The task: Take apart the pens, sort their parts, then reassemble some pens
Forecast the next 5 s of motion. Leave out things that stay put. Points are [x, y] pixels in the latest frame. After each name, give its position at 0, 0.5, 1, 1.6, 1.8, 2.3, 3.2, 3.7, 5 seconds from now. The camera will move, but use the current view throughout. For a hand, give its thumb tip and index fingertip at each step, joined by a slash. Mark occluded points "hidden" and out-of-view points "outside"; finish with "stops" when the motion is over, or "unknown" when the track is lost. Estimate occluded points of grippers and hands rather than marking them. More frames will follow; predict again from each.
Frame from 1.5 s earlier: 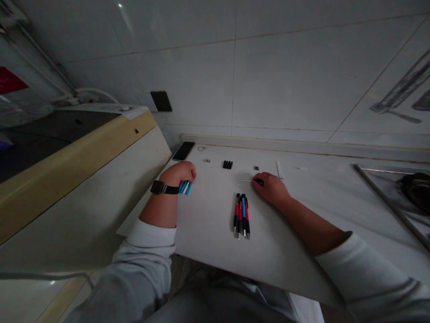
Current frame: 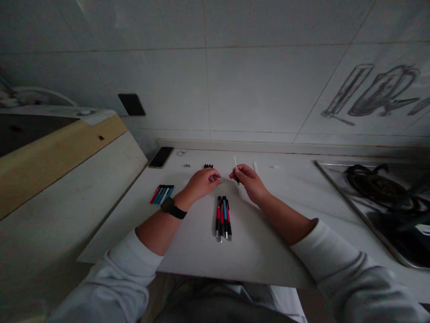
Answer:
black pen grip: [237, 179] [218, 168] [215, 167] [218, 171] [218, 171] [219, 173] [221, 175] [217, 175] [218, 178]
thin white ink refill: [235, 165] [218, 159] [214, 158] [219, 162] [220, 163] [222, 165] [232, 169] [239, 168] [259, 170]
left hand: [222, 183]/[220, 180] [221, 173]/[218, 171] [219, 172]/[215, 170] [221, 176]/[217, 174] [221, 177]/[217, 174] [222, 178]/[219, 175] [222, 178]/[222, 175] [221, 178]/[222, 174] [223, 181]/[224, 181]
right hand: [234, 170]/[235, 173] [224, 176]/[222, 173] [226, 183]/[222, 183] [287, 160]/[286, 160] [284, 168]/[282, 167] [282, 168]/[280, 167] [234, 171]/[232, 167] [236, 169]/[236, 169] [260, 164]/[259, 165]

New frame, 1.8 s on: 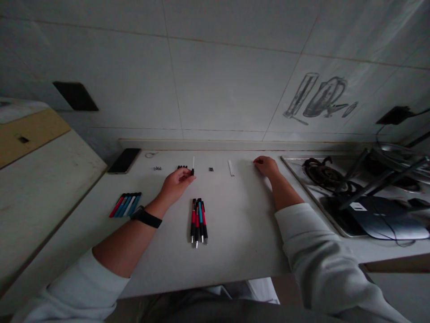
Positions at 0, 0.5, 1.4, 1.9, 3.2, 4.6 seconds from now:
thin white ink refill: [193, 163] [196, 165] [206, 169] [212, 168] [234, 167] [233, 168]
left hand: [196, 178]/[192, 176] [197, 179]/[193, 176] [196, 179]/[197, 176] [195, 179]/[196, 175] [198, 182]/[198, 182] [198, 183]/[199, 182]
right hand: [257, 164]/[255, 163] [254, 165]/[253, 164] [207, 172]/[206, 166] [209, 169]/[210, 169] [234, 162]/[234, 163] [237, 166]/[234, 163]

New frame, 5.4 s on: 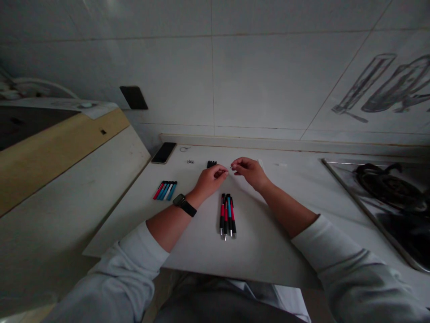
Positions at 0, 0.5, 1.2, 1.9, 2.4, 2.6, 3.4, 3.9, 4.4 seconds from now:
black pen grip: [221, 172] [221, 174] [221, 173] [222, 176] [224, 179] [225, 179] [232, 176] stops
left hand: [227, 174]/[228, 174] [228, 175]/[228, 175] [228, 176]/[228, 174] [229, 178]/[227, 172] [228, 182]/[230, 173] [229, 183]/[232, 174] [225, 176]/[227, 180] stops
right hand: [233, 166]/[233, 166] [246, 165]/[244, 164] [245, 166]/[244, 168] [246, 166]/[244, 167] [230, 175]/[233, 183] [231, 179]/[234, 186] [237, 171]/[238, 184] [233, 176]/[234, 180] [233, 177]/[233, 179]

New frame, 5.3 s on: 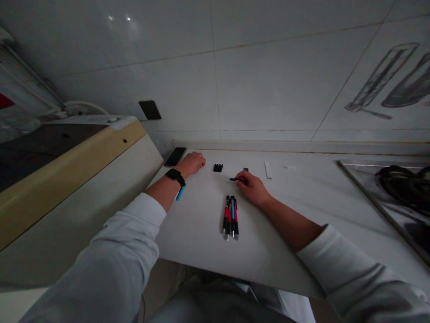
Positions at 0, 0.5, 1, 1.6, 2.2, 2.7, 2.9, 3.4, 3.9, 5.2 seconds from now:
black pen grip: [235, 179] [235, 180] [236, 181] [236, 181] [228, 165] [224, 166] stops
red retractable pen: [236, 215] [236, 215] [236, 215] [236, 215] [236, 215] [236, 215] [236, 215] [236, 215] [236, 215] [245, 214]
black pen grip with white refill: [236, 229] [236, 229] [236, 229] [236, 229] [236, 229] [236, 229] [236, 229] [236, 229] [236, 229] [247, 227]
left hand: [202, 166]/[203, 167] [201, 166]/[203, 166] [201, 166]/[204, 164] [231, 184]/[244, 176] [225, 173]/[232, 163] [221, 173]/[226, 165] [220, 173]/[227, 165] [218, 171]/[225, 161] [220, 172]/[227, 165] [230, 186]/[233, 184]
right hand: [237, 183]/[236, 180] [237, 183]/[236, 181] [236, 182]/[236, 180] [237, 181]/[237, 177] [237, 178]/[238, 171] [236, 182]/[235, 175] [236, 182]/[235, 175] [236, 182]/[235, 176] [237, 187]/[234, 184] [242, 201]/[240, 197]

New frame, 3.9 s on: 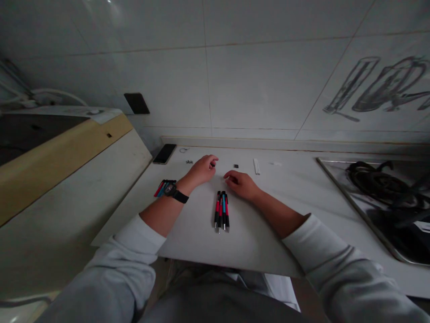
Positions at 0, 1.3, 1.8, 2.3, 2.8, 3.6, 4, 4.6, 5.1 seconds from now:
red retractable pen: [227, 210] [235, 208] [239, 197] [229, 173] [217, 170] [221, 173] stops
black pen grip with white refill: [228, 222] [237, 220] [242, 207] [224, 179] [227, 173] [230, 173] stops
left hand: [211, 169]/[218, 162] [221, 181]/[224, 180] [221, 179]/[223, 178] [225, 181]/[225, 182] [221, 175]/[220, 171] [217, 175]/[218, 173] [215, 173]/[218, 175] [217, 175]/[219, 174] [217, 176]/[219, 175]
right hand: [227, 182]/[224, 180] [233, 196]/[230, 193] [235, 183]/[232, 181] [236, 163]/[237, 159] [226, 177]/[226, 177] [230, 174]/[229, 178] [230, 175]/[228, 174] [230, 176]/[228, 177] [229, 177]/[229, 180]

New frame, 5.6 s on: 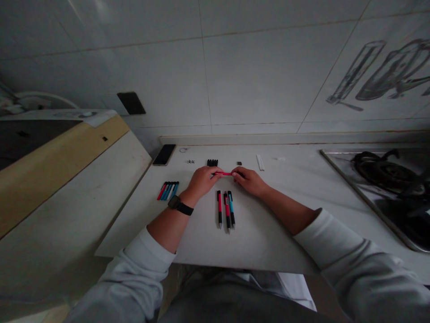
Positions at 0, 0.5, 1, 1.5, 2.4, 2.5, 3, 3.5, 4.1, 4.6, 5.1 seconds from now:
red retractable pen: [223, 174] [223, 174] [221, 170] [221, 172] [220, 176] [220, 176] [203, 158] [180, 156] [159, 178] [155, 191] [158, 191]
black pen grip with white refill: [234, 175] [238, 175] [242, 173] [243, 170] [241, 176] stops
left hand: [222, 176]/[224, 174] [223, 176]/[224, 174] [219, 171]/[219, 169] [217, 171]/[218, 170] [219, 176]/[220, 176] [220, 176]/[220, 175] [198, 155]/[198, 154] [174, 144]/[173, 142] [166, 170]/[164, 167] [166, 183]/[164, 182] [164, 183]/[162, 183]

